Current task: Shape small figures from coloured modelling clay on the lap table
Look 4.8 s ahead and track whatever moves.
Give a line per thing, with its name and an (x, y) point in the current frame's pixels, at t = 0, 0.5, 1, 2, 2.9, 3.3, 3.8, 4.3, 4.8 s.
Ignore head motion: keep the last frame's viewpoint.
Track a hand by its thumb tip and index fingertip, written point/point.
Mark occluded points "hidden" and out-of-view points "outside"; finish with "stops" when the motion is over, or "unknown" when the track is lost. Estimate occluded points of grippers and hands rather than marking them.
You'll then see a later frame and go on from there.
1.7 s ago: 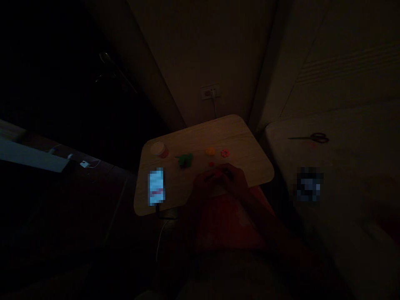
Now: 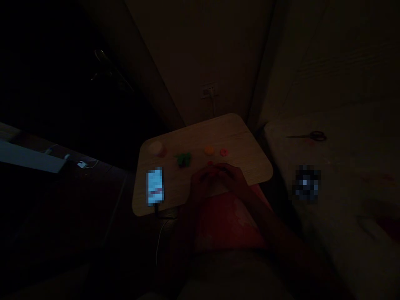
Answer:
right hand: (217, 173)/(213, 168) (214, 176)/(212, 172) (219, 169)/(218, 169) (218, 174)/(216, 171) (217, 174)/(217, 171) (219, 176)/(215, 174) (215, 177)/(215, 174) (218, 174)/(221, 173) (217, 176)/(216, 172)

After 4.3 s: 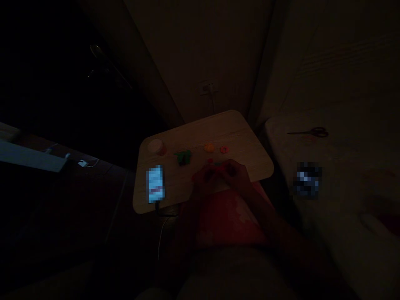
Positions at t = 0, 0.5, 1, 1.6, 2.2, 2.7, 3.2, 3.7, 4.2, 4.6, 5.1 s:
left hand: (220, 173)/(219, 172) (218, 171)/(214, 172) (217, 171)/(214, 170) (219, 172)/(211, 176) (221, 173)/(219, 174) (217, 171)/(210, 170) (220, 173)/(218, 171) (219, 173)/(213, 174) (218, 171)/(216, 168) (220, 173)/(221, 168) (220, 173)/(219, 173)

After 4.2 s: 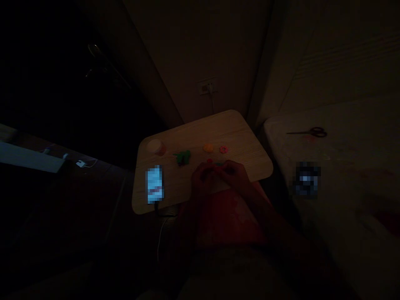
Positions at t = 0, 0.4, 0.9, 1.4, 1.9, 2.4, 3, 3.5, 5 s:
right hand: (215, 171)/(220, 172) (219, 172)/(222, 173) (216, 174)/(220, 169) (217, 171)/(216, 169) (218, 173)/(219, 165) (218, 174)/(215, 165) (218, 172)/(219, 162) (215, 172)/(215, 175) (213, 173)/(217, 174)

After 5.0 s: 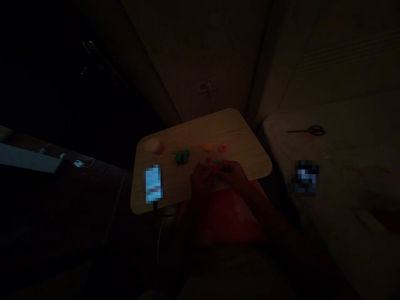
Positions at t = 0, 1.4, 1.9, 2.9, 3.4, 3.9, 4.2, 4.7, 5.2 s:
left hand: (216, 172)/(218, 165) (214, 172)/(217, 169) (214, 170)/(215, 167) (217, 169)/(217, 164) (220, 169)/(221, 164) (217, 169)/(218, 169) (217, 167)/(217, 165) (220, 169)/(218, 165) (225, 175)/(223, 170)
right hand: (212, 172)/(217, 173) (210, 172)/(217, 173) (213, 169)/(213, 171) (218, 170)/(222, 159) (224, 166)/(225, 157) (229, 162)/(227, 162) (222, 170)/(219, 166) (222, 171)/(222, 169) (220, 174)/(220, 173)

